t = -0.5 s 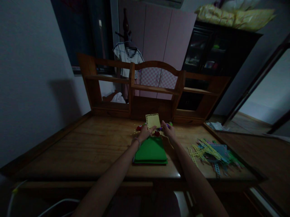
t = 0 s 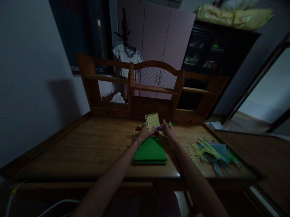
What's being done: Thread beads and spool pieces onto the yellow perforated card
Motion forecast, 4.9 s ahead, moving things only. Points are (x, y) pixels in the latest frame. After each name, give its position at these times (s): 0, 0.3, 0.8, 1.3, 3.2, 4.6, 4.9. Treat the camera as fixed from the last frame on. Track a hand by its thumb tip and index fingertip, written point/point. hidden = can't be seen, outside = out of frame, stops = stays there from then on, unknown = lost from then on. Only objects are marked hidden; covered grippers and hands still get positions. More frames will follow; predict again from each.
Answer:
yellow perforated card: (153, 121) (152, 121) (152, 121) (153, 121) (144, 115) (145, 116) (147, 117)
purple craft punch: (167, 125) (166, 125) (166, 125) (164, 126) (172, 131) stops
left hand: (157, 129)/(157, 125) (157, 129)/(157, 125) (157, 129)/(157, 125) (156, 128)/(157, 125) (146, 120)/(150, 125) (148, 122)/(151, 126) (150, 122)/(152, 127)

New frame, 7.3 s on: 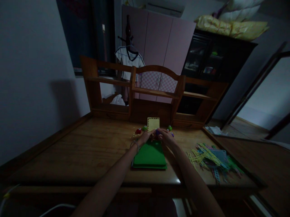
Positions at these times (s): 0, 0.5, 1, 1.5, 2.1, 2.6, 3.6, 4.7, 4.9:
left hand: (155, 130)/(158, 133) (156, 130)/(158, 132) (156, 131)/(157, 133) (156, 131)/(158, 132) (153, 127)/(154, 130) (150, 125)/(152, 131) (154, 128)/(154, 127) stops

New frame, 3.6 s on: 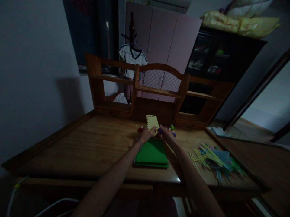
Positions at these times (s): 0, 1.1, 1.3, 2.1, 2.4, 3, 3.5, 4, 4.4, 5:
purple craft punch: (160, 131) (161, 132) (160, 132) (160, 132) (159, 132) (159, 131) (165, 129) (166, 130) (166, 129) (160, 131)
left hand: (156, 127)/(157, 126) (157, 129)/(158, 127) (157, 129)/(158, 128) (158, 129)/(158, 127) (158, 129)/(159, 127) (154, 126)/(155, 129) (154, 126)/(155, 129) (157, 129)/(156, 131) stops
right hand: (162, 127)/(159, 132) (161, 127)/(158, 131) (161, 128)/(158, 131) (160, 129)/(159, 131) (161, 129)/(160, 131) (160, 127)/(158, 132) (168, 124)/(164, 130) (168, 124)/(166, 129) (168, 124)/(165, 131) (161, 127)/(161, 135)

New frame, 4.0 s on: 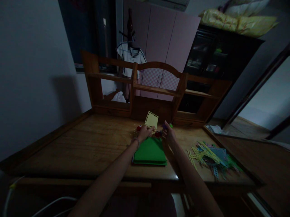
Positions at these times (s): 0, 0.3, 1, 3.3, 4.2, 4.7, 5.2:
purple craft punch: (164, 128) (164, 128) (158, 130) (157, 130) (165, 127) stops
right hand: (166, 122)/(164, 127) (166, 123)/(163, 130) (159, 126)/(159, 133) (158, 127)/(157, 130) (167, 123)/(165, 130) unknown

